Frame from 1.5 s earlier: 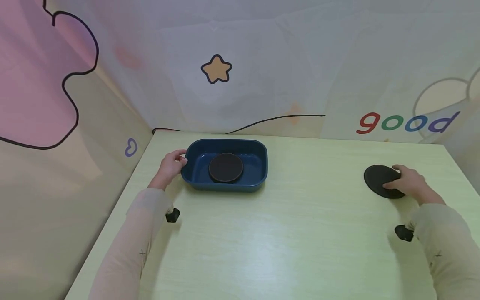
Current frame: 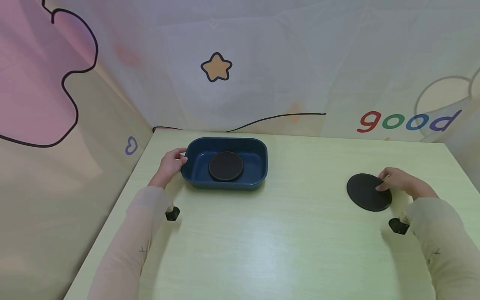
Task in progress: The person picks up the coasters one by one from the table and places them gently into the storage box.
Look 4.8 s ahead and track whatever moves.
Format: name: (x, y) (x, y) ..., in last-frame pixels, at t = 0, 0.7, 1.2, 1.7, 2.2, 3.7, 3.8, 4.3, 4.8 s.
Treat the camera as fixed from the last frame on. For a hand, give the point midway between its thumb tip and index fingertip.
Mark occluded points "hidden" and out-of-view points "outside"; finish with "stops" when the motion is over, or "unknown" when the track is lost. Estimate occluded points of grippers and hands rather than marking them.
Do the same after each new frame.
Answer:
round black coaster: hidden (364, 198) (355, 186) (334, 171) (308, 161) (243, 156) (239, 156) (229, 159) (225, 161)

